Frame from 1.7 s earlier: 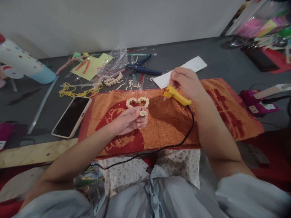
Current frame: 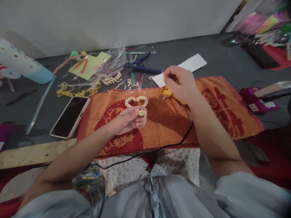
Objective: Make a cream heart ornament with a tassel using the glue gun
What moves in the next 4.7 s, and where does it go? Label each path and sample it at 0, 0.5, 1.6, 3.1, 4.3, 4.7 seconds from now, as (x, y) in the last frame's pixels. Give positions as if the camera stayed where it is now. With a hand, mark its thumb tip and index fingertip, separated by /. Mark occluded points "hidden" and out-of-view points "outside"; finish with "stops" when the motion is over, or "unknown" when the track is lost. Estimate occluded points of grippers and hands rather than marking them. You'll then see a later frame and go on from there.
small cream flower tassel with green stem: (142, 113) (142, 114) (141, 114) (146, 137) (146, 137) (143, 118)
left hand: (142, 112)/(146, 116) (141, 113)/(145, 118) (142, 112)/(145, 117) (149, 133)/(147, 139) (148, 135)/(148, 139) (143, 116)/(146, 122)

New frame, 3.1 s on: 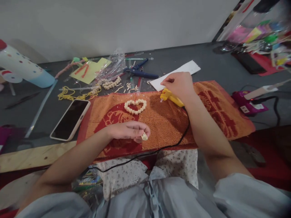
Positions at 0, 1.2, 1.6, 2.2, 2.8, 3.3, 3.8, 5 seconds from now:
small cream flower tassel with green stem: (145, 137) (145, 138) (142, 120) (141, 115) (140, 114) (140, 113) (139, 109) (147, 100)
left hand: (147, 133)/(145, 140) (146, 135)/(146, 140) (142, 117)/(144, 124) (141, 113)/(145, 116) (139, 113)/(142, 116) (139, 112)/(141, 114) (136, 106)/(140, 113) (148, 125)/(154, 118)
right hand: (162, 82)/(162, 85) (159, 88)/(156, 90) (153, 96)/(156, 98) (142, 120)/(143, 116) (142, 115)/(144, 115) (141, 113)/(143, 113) (138, 113)/(138, 110) (146, 103)/(146, 100)

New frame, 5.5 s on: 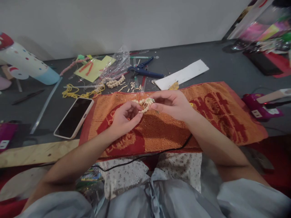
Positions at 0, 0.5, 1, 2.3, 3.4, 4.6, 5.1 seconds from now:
small cream flower tassel with green stem: (150, 102) (144, 108) (143, 109) (135, 102) (133, 103) stops
left hand: (146, 115)/(141, 112) (145, 115)/(139, 106) (146, 115)/(144, 108) (137, 104)/(133, 103) (136, 105)/(131, 101) (132, 106)/(131, 102) (132, 109)/(133, 103)
right hand: (149, 107)/(145, 102) (144, 112)/(138, 109) (144, 112)/(139, 112) (147, 109)/(145, 107) (147, 110)/(145, 109) (146, 121)/(147, 122) (147, 122)/(150, 124)

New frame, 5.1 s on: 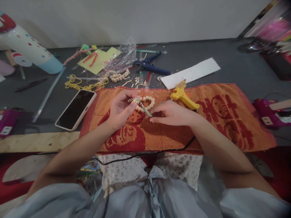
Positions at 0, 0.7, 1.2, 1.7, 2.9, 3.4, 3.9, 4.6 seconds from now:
small cream flower tassel with green stem: (137, 101) (143, 109) (144, 109) (146, 110) (136, 94) (144, 103) (148, 104) (153, 106)
left hand: (135, 105)/(137, 99) (146, 114)/(146, 108) (146, 113)/(146, 108) (147, 115)/(147, 108) (134, 95)/(133, 93) (141, 105)/(142, 101) (145, 108)/(143, 104) (146, 108)/(145, 102)
right hand: (150, 120)/(152, 122) (146, 116)/(149, 113) (147, 116)/(150, 116) (147, 113)/(151, 115) (151, 118)/(151, 121) (149, 111)/(152, 110) (145, 111)/(153, 108) (152, 109)/(153, 106)

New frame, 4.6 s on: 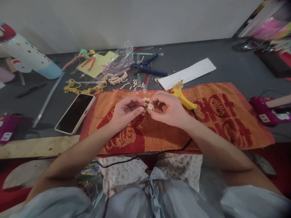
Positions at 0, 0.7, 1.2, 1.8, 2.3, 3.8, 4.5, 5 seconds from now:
left hand: (143, 110)/(143, 103) (145, 109)/(144, 107) (146, 112)/(142, 104) (146, 114)/(146, 107) (146, 113)/(145, 107) (141, 105)/(144, 105) (144, 106)/(146, 109) (144, 106)/(144, 110)
right hand: (150, 110)/(151, 108) (148, 111)/(147, 109) (147, 110)/(144, 107) (146, 111)/(142, 107) (145, 112)/(142, 105) (147, 108)/(143, 102) (148, 108)/(145, 106) (148, 108)/(145, 105)

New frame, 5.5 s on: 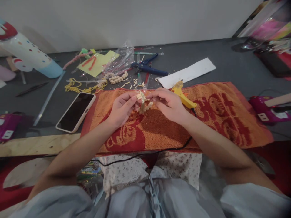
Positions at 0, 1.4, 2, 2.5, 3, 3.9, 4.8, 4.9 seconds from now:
small cream flower tassel with green stem: (141, 97) (140, 98) (139, 98) (138, 97) (134, 97) (137, 107) (142, 119) (143, 120)
left hand: (137, 97)/(138, 99) (136, 97)/(136, 99) (136, 97)/(136, 99) (135, 96)/(135, 98) (129, 96)/(130, 97) (133, 108)/(132, 109) (139, 122)/(138, 118) (141, 123)/(140, 118)
right hand: (156, 100)/(146, 100) (153, 102)/(147, 105) (153, 103)/(146, 105) (154, 104)/(146, 105) (155, 102)/(149, 103) (144, 116)/(142, 113) (151, 127)/(150, 126) (151, 128)/(150, 127)

